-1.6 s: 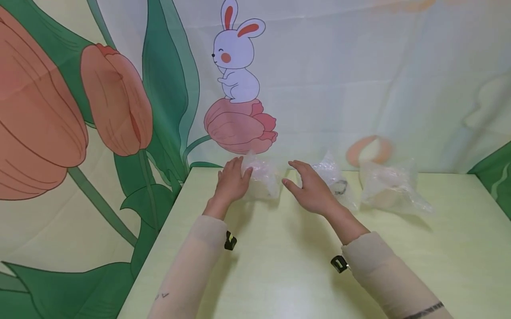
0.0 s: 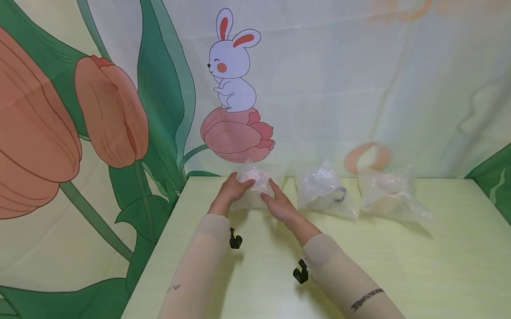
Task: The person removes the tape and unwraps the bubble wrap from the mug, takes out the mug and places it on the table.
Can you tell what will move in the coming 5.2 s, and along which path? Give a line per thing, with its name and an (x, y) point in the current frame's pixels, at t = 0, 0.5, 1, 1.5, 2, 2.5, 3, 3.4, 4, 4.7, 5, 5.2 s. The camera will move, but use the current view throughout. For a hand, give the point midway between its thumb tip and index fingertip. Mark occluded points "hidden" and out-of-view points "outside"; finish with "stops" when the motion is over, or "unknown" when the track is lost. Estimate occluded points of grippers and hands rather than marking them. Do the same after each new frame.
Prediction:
bubble-wrapped mug: (255, 187) (256, 187) (256, 188) (256, 191) (257, 199) (260, 211) (265, 225) (267, 234) (271, 243) (293, 246) (308, 243) (315, 243)

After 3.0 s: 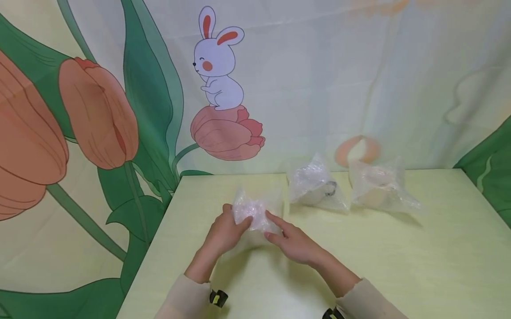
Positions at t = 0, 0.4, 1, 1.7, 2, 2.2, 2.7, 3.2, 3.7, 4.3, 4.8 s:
bubble-wrapped mug: (255, 221) (257, 230) (262, 239) (284, 241) (298, 238) (304, 238) (311, 236) stops
left hand: (239, 208) (243, 217) (247, 224) (266, 224) (277, 222) (282, 221) (287, 221) (287, 222) (290, 226) (294, 225) (295, 225)
right hand: (258, 214) (262, 224) (267, 234) (286, 237) (297, 236) (303, 235) (311, 234) (310, 236) (311, 233) (309, 226) (309, 226)

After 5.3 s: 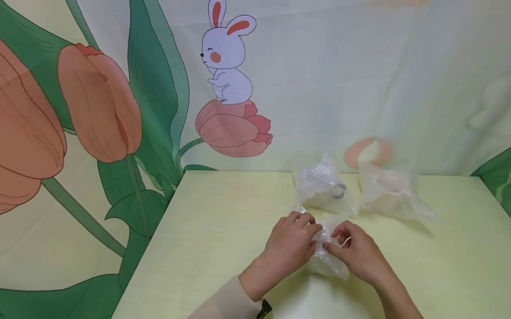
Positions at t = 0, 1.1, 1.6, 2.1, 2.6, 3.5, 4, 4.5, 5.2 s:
bubble-wrapped mug: (321, 245) (323, 246) (322, 246) (322, 246) (322, 247) (319, 248) (316, 248) (312, 248) (310, 249)
left hand: (303, 226) (310, 230) (311, 229) (314, 226) (315, 226) (312, 221) (308, 220) (297, 217) (287, 213)

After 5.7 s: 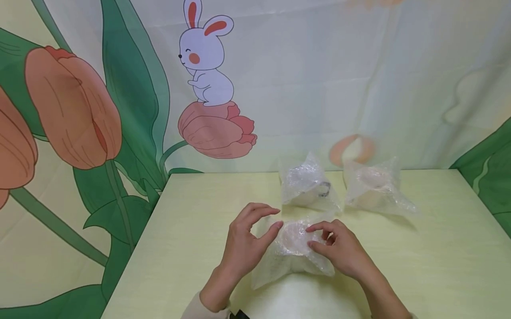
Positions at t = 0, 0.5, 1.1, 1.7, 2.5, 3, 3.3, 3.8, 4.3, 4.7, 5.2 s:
left hand: (273, 212) (282, 216) (304, 235) (294, 227) (282, 224) (278, 225) (277, 225) (274, 224) (256, 231) (258, 233) (258, 235)

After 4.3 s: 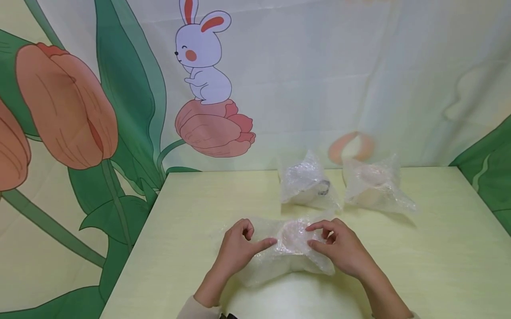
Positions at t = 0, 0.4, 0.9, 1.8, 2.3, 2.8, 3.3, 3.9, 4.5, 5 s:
left hand: (255, 230) (257, 233) (258, 234) (260, 234) (255, 237) (280, 222) (284, 223) (284, 223) unknown
right hand: (295, 228) (296, 228) (296, 229) (295, 233) (294, 235) (295, 235) (293, 239) (295, 239) (301, 238) (305, 237)

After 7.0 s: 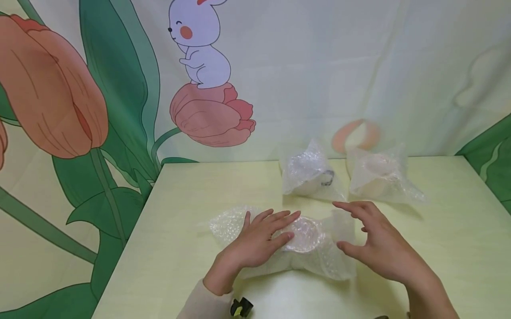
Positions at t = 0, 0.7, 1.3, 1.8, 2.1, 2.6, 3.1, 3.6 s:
right hand: (320, 216) (301, 222) (287, 228) (297, 222) (303, 218) (305, 218) stops

